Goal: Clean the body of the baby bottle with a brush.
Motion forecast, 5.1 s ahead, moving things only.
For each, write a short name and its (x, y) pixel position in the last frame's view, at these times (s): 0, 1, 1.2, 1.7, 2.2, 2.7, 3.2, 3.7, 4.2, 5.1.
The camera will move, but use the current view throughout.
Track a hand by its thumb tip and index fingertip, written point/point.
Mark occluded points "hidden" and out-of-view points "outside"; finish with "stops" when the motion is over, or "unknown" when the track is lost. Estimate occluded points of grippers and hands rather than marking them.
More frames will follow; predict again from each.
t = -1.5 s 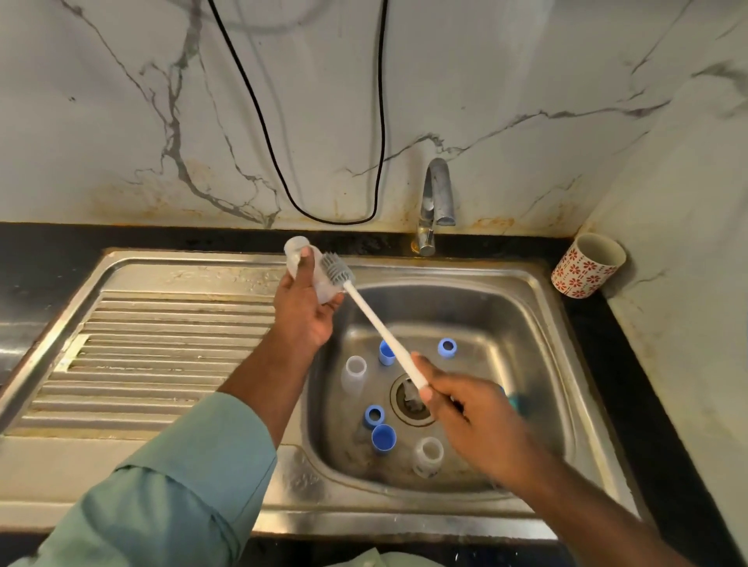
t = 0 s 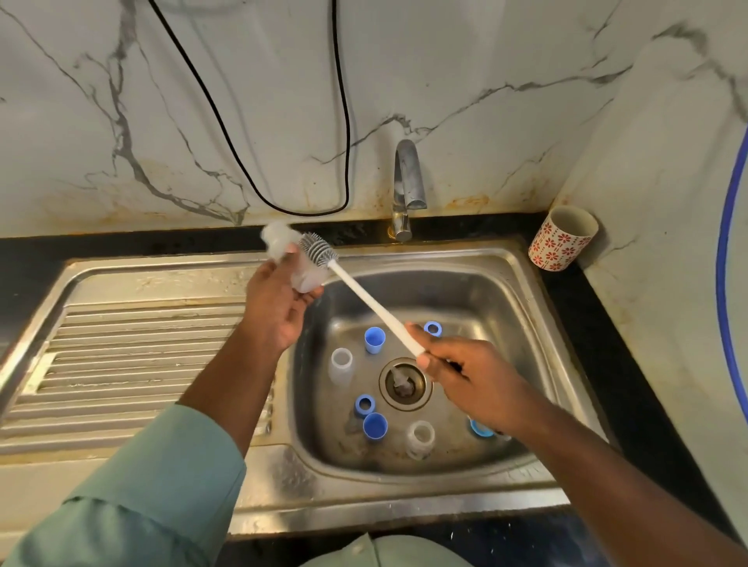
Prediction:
translucent baby bottle: (294, 257) (323, 261) (326, 262) (298, 265) (318, 266) (338, 265) (319, 261) (344, 263) (343, 262) (363, 272)
white and grey bottle brush: (400, 331) (396, 316) (413, 324) (398, 352) (396, 329) (413, 334) (422, 357) (417, 326) (420, 334) (431, 329)
left hand: (300, 249)/(301, 253) (322, 260)/(320, 253) (325, 261)/(317, 248) (302, 261)/(293, 248) (312, 261)/(306, 252) (343, 260)/(329, 249) (334, 258)/(322, 251) (351, 262)/(340, 257) (351, 260)/(336, 255) (364, 274)/(359, 263)
right hand: (419, 353)/(398, 328) (423, 337)/(402, 309) (433, 341)/(413, 313) (420, 371)/(401, 341) (416, 351)/(399, 327) (432, 361)/(420, 327) (441, 383)/(427, 351) (438, 357)/(425, 327) (434, 363)/(425, 329) (450, 362)/(440, 331)

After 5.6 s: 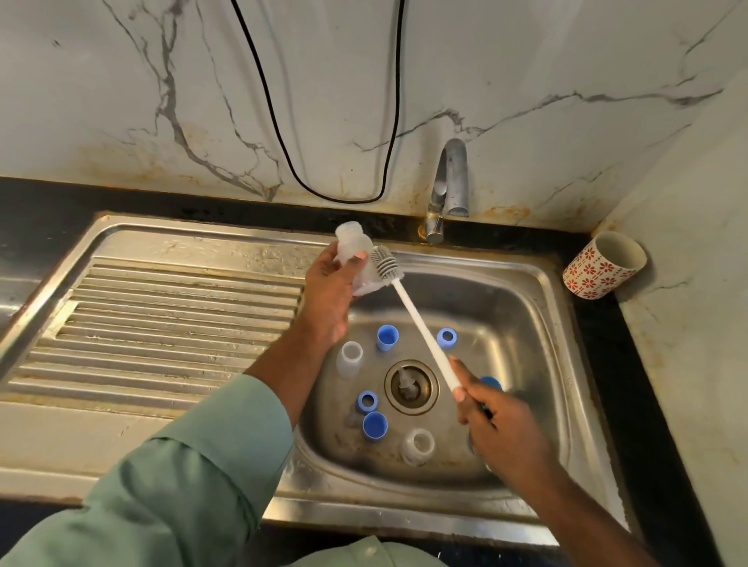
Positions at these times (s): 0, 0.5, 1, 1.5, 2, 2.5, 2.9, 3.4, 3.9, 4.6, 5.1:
translucent baby bottle: (360, 258) (378, 257) (375, 270) (364, 254) (380, 264) (364, 252) (375, 265) (362, 252) (369, 265) (377, 271) (351, 254)
white and grey bottle brush: (439, 355) (443, 331) (441, 349) (433, 343) (445, 345) (436, 352) (432, 344) (433, 339) (432, 350) (433, 343) (427, 360)
left hand: (365, 259)/(354, 248) (378, 258)/(366, 246) (383, 268)/(369, 253) (370, 245)/(352, 242) (380, 258)/(370, 247) (355, 235)/(355, 238) (376, 253)/(368, 250) (362, 239)/(354, 238) (367, 242)/(363, 253) (367, 249)/(366, 256) (346, 236)/(347, 244)
right hand: (454, 389)/(451, 353) (457, 368)/(451, 335) (454, 383)/(449, 349) (446, 378)/(443, 341) (458, 378)/(451, 344) (447, 386)/(450, 345) (442, 380)/(442, 343) (449, 378)/(445, 344) (446, 388)/(443, 347) (449, 382)/(443, 346) (442, 391)/(436, 357)

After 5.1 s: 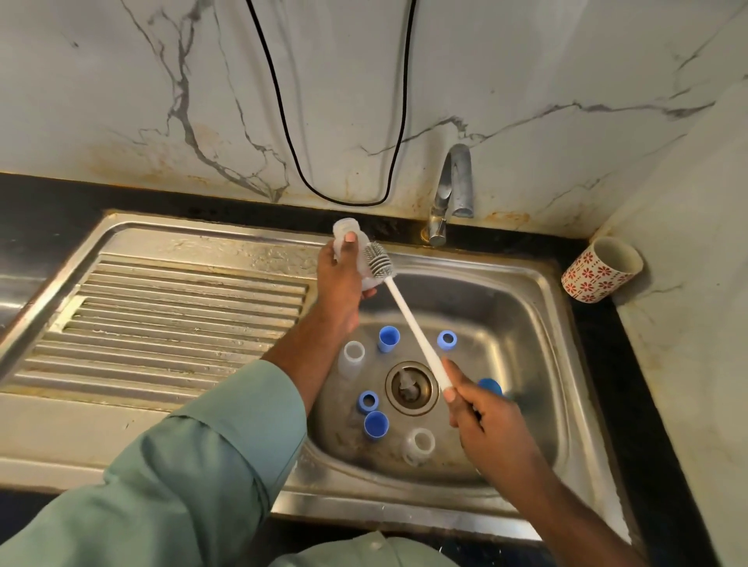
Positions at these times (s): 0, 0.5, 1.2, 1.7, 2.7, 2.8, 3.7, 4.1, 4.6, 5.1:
translucent baby bottle: (356, 254) (360, 253) (365, 254) (368, 260) (363, 256) (384, 262) (378, 258) (367, 261) (356, 245) (382, 253)
white and grey bottle brush: (431, 355) (427, 336) (429, 344) (435, 333) (442, 349) (446, 327) (437, 330) (437, 353) (427, 337) (432, 317)
left hand: (352, 236)/(352, 244) (354, 236)/(355, 246) (358, 239)/(357, 237) (358, 244)/(353, 246) (374, 244)/(355, 248) (391, 252)/(374, 255) (382, 248)/(375, 255) (367, 250)/(367, 257) (366, 228)/(340, 235) (377, 242)/(376, 247)
right hand: (445, 386)/(440, 352) (442, 368)/(437, 338) (440, 376)/(436, 345) (450, 357)/(441, 328) (454, 375)/(446, 344) (460, 358)/(445, 340) (451, 356)/(438, 329) (451, 375)/(442, 346) (443, 361)/(431, 342) (447, 343)/(440, 316)

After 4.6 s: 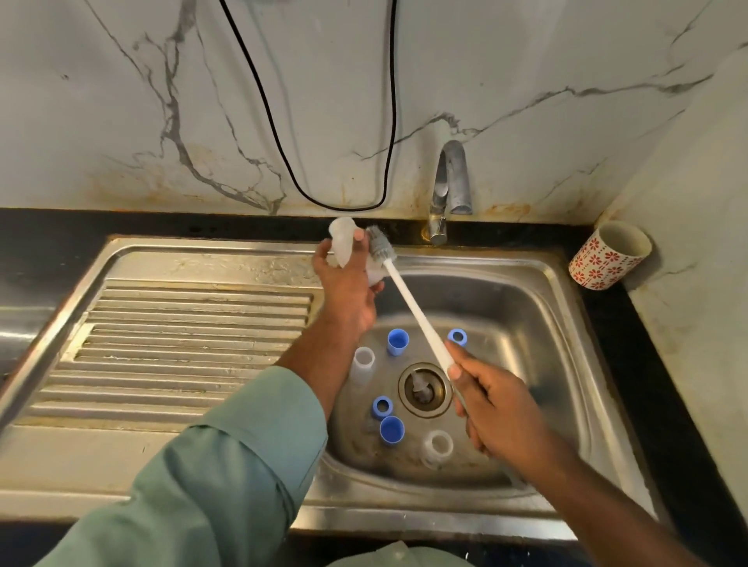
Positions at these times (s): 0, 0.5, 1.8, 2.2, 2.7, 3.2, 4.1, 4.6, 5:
translucent baby bottle: (356, 251) (383, 257) (376, 255) (368, 252) (348, 244) (345, 248) (420, 278) (479, 340) (480, 345)
white and grey bottle brush: (435, 340) (439, 319) (451, 331) (444, 325) (437, 324) (440, 339) (495, 364) (563, 379) (556, 371)
left hand: (364, 233)/(339, 242) (377, 246)/(377, 251) (375, 237)/(375, 253) (364, 232)/(370, 249) (354, 222)/(337, 245) (362, 226)/(343, 251) (438, 270)/(402, 258) (476, 352)/(484, 324) (480, 365)/(490, 325)
right hand: (452, 363)/(439, 345) (455, 344)/(446, 317) (466, 349)/(452, 319) (462, 344)/(447, 316) (450, 348)/(437, 321) (453, 356)/(443, 329) (506, 382)/(493, 360) (570, 400)/(565, 375) (562, 394)/(558, 372)

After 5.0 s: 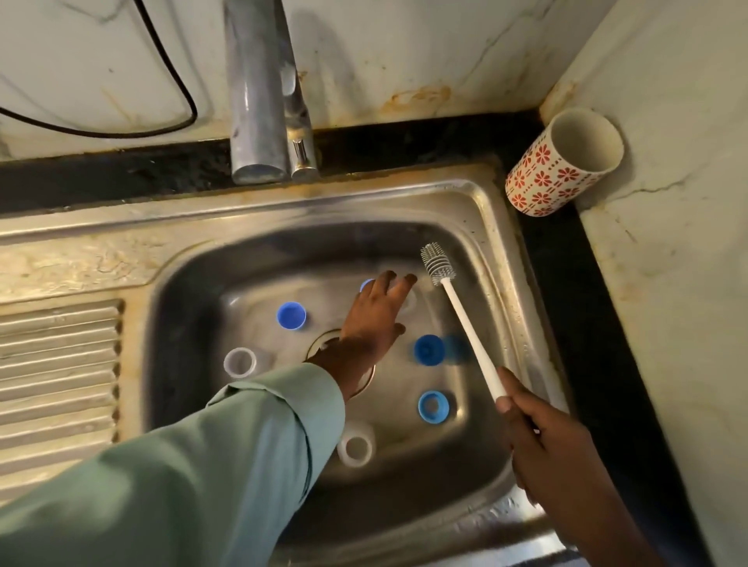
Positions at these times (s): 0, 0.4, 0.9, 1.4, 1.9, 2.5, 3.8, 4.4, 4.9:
white and grey bottle brush: (489, 368) (430, 377) (383, 439) (370, 433) (315, 438) (336, 443) (340, 350) (293, 371) (281, 398)
translucent baby bottle: (244, 364) (224, 349) (190, 324) (156, 311) (149, 287) (150, 286) (135, 279) (86, 289) (88, 286)
left hand: (401, 328)/(409, 274) (286, 343)/(268, 301) (195, 324)/(202, 312) (159, 302)/(140, 298) (144, 283)/(120, 256) (144, 283)/(111, 240) (88, 264)/(95, 256) (97, 274)/(26, 254) (46, 270)/(56, 265)
right hand: (495, 399)/(491, 371) (442, 412)/(434, 372) (411, 468)/(390, 444) (406, 471)/(382, 396) (341, 456)/(330, 481) (372, 478)/(382, 492) (400, 404)/(403, 367) (385, 404)/(368, 360) (336, 443)/(327, 456)

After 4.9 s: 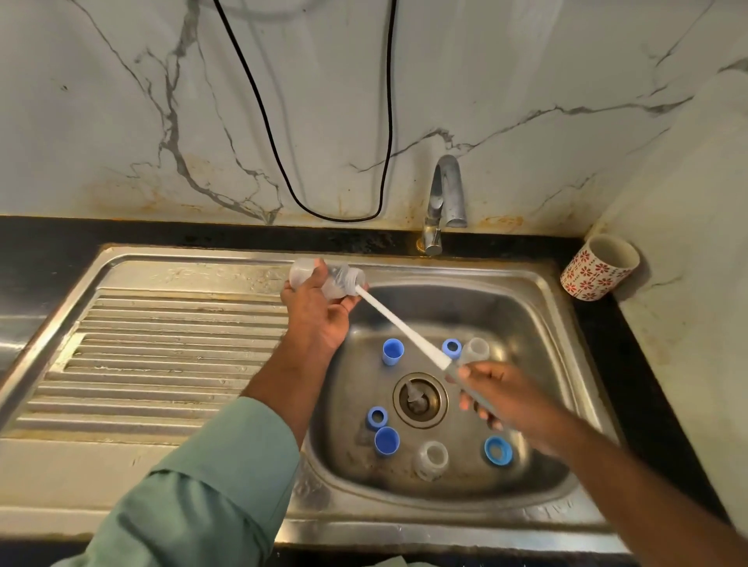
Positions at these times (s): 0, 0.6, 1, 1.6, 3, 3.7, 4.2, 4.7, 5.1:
white and grey bottle brush: (425, 346) (456, 336) (430, 358) (451, 355) (465, 366) (447, 375) (459, 366) stops
translucent baby bottle: (327, 278) (355, 273) (357, 276) (371, 284) (372, 289) (363, 288) (372, 292) (375, 287) (369, 286)
left hand: (331, 260)/(313, 267) (362, 269)/(339, 249) (364, 266)/(344, 253) (372, 272)/(352, 260) (377, 281)/(360, 265) (367, 279)/(355, 266) (370, 280)/(362, 270) (376, 278)/(357, 269) (372, 274)/(343, 269)
right hand: (455, 378)/(446, 389) (488, 353)/(481, 354) (464, 382)/(451, 388) (479, 383)/(466, 373) (490, 392)/(478, 375) (477, 403)/(467, 389) (487, 394)/(477, 376) (486, 394)/(475, 374) (481, 394)/(472, 377)

